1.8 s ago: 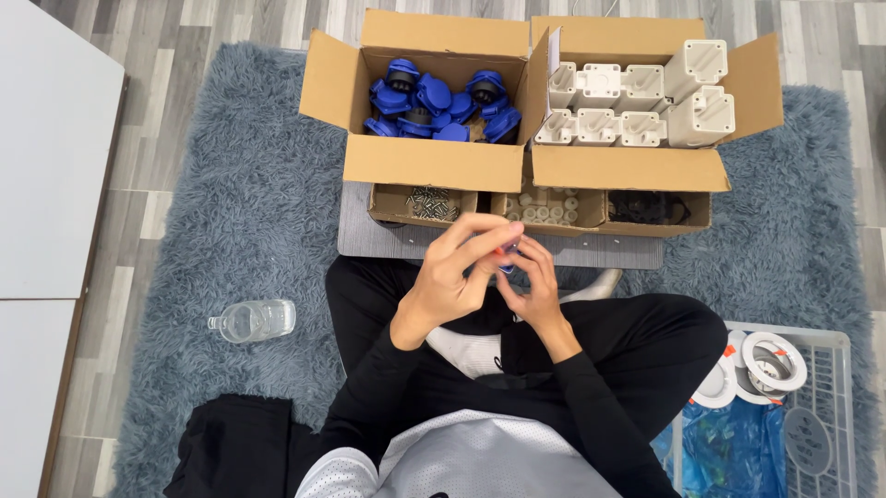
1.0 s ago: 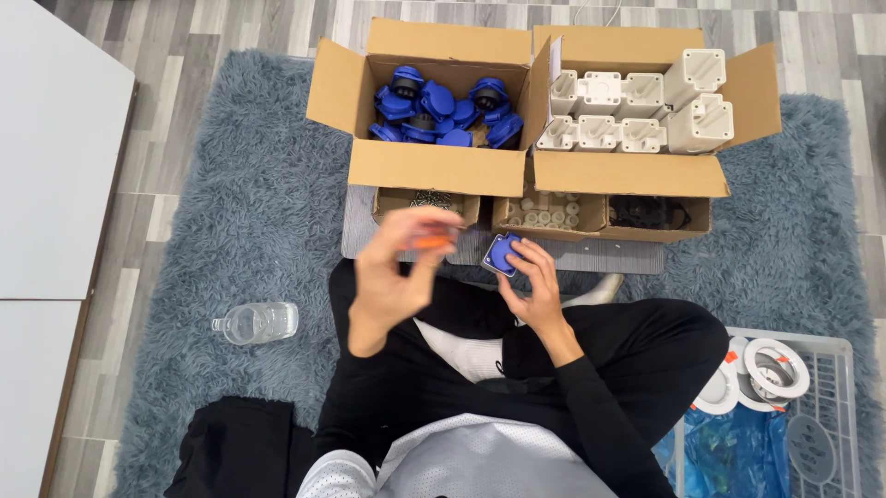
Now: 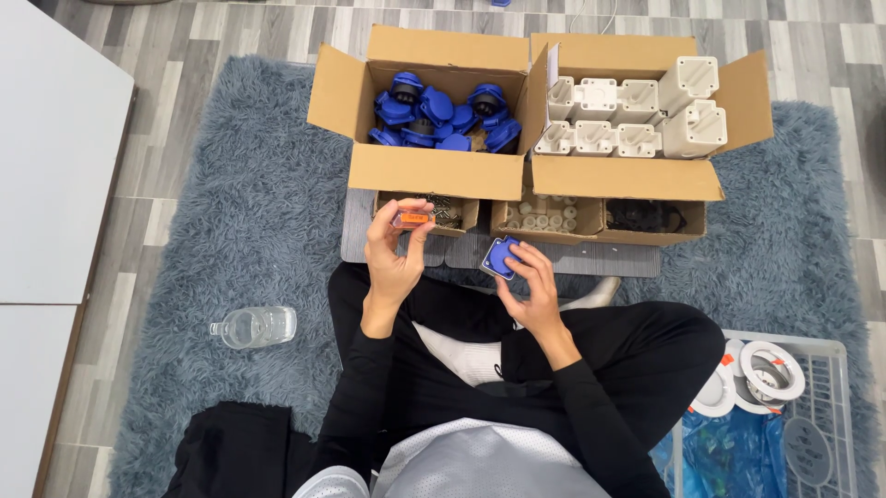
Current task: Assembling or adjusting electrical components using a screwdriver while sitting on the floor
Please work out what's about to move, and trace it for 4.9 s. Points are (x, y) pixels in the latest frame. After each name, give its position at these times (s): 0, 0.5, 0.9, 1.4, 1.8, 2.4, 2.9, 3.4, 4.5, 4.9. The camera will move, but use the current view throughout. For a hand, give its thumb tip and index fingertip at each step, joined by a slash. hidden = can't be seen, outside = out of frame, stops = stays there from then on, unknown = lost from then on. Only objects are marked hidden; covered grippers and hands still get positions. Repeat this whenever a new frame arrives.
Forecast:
orange-handled screwdriver: (415, 217) (415, 215) (371, 226) (404, 263) (405, 265) (406, 264) (402, 264) (413, 253) (466, 246) (468, 254)
left hand: (430, 221)/(395, 196) (429, 219)/(396, 193) (382, 225)/(314, 209) (404, 265)/(319, 236) (407, 269)/(324, 237) (406, 268)/(326, 236) (408, 267)/(333, 230) (429, 261)/(368, 220) (462, 251)/(476, 220) (480, 262)/(481, 228)
right hand: (497, 274)/(506, 257) (497, 274)/(505, 257) (496, 274)/(504, 255) (516, 276)/(512, 253) (517, 275)/(519, 263) (516, 283)/(519, 278) (508, 287)/(496, 251) (493, 284)/(493, 253) (487, 278)/(489, 251) (489, 278)/(490, 252)

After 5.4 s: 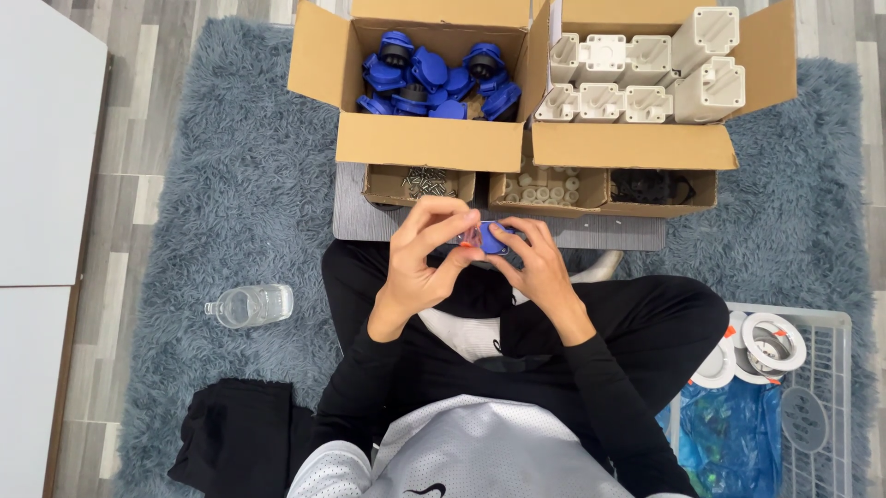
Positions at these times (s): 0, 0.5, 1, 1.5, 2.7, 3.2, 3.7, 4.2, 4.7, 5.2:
left hand: (485, 250)/(481, 212) (488, 251)/(483, 215) (494, 257)/(490, 219) (494, 268)/(484, 211) (491, 254)/(497, 223) (490, 256)/(494, 222) (492, 256)/(497, 225) (485, 255)/(495, 224) (486, 257)/(496, 226) (480, 253)/(496, 225)

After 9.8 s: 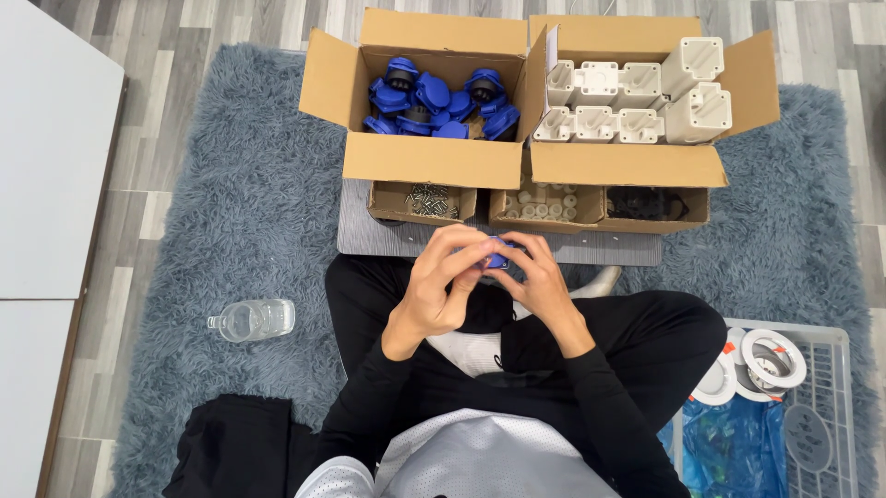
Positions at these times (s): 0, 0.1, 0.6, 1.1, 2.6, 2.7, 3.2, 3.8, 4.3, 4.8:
left hand: (480, 268)/(496, 241) (479, 267)/(498, 236) (483, 268)/(498, 240) (478, 265)/(499, 242) (491, 273)/(506, 241) (505, 280)/(501, 240) (503, 280)/(503, 241) (498, 271)/(498, 236) stops

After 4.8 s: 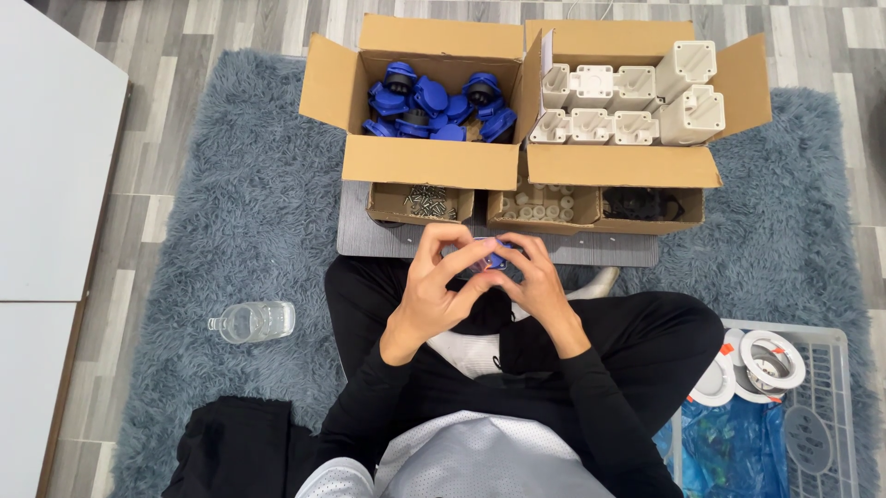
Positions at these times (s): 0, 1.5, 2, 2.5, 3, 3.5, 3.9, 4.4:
left hand: (500, 274)/(497, 237) (471, 261)/(495, 238) (485, 269)/(493, 240) (493, 267)/(494, 235) (498, 268)/(494, 234) (497, 272)/(493, 233) (477, 258)/(494, 229) (480, 259)/(496, 231)

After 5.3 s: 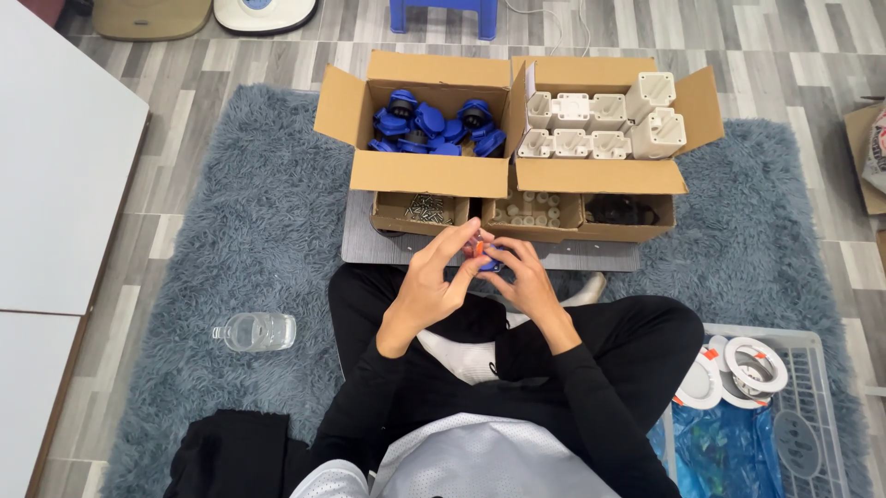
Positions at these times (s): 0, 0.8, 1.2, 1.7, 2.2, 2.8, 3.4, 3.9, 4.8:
orange-handled screwdriver: (476, 248) (507, 414) (493, 415) stops
white socket box with blue cap: (490, 260) (487, 249) (503, 274) (483, 314) stops
left hand: (488, 258)/(483, 216) (521, 426)/(532, 399) (500, 369)/(507, 355) (454, 299)/(474, 284) (480, 332)/(478, 287) (471, 317)/(483, 296) (481, 329)/(482, 293) (481, 330)/(484, 294) (482, 342)/(481, 296)
right hand: (482, 273)/(484, 251) (469, 265)/(501, 229) (493, 292)/(515, 251) (472, 338)/(484, 291) (484, 327)/(490, 285) (478, 343)/(488, 293) (484, 339)/(491, 296) (484, 339)/(489, 303) (488, 340)/(499, 288)

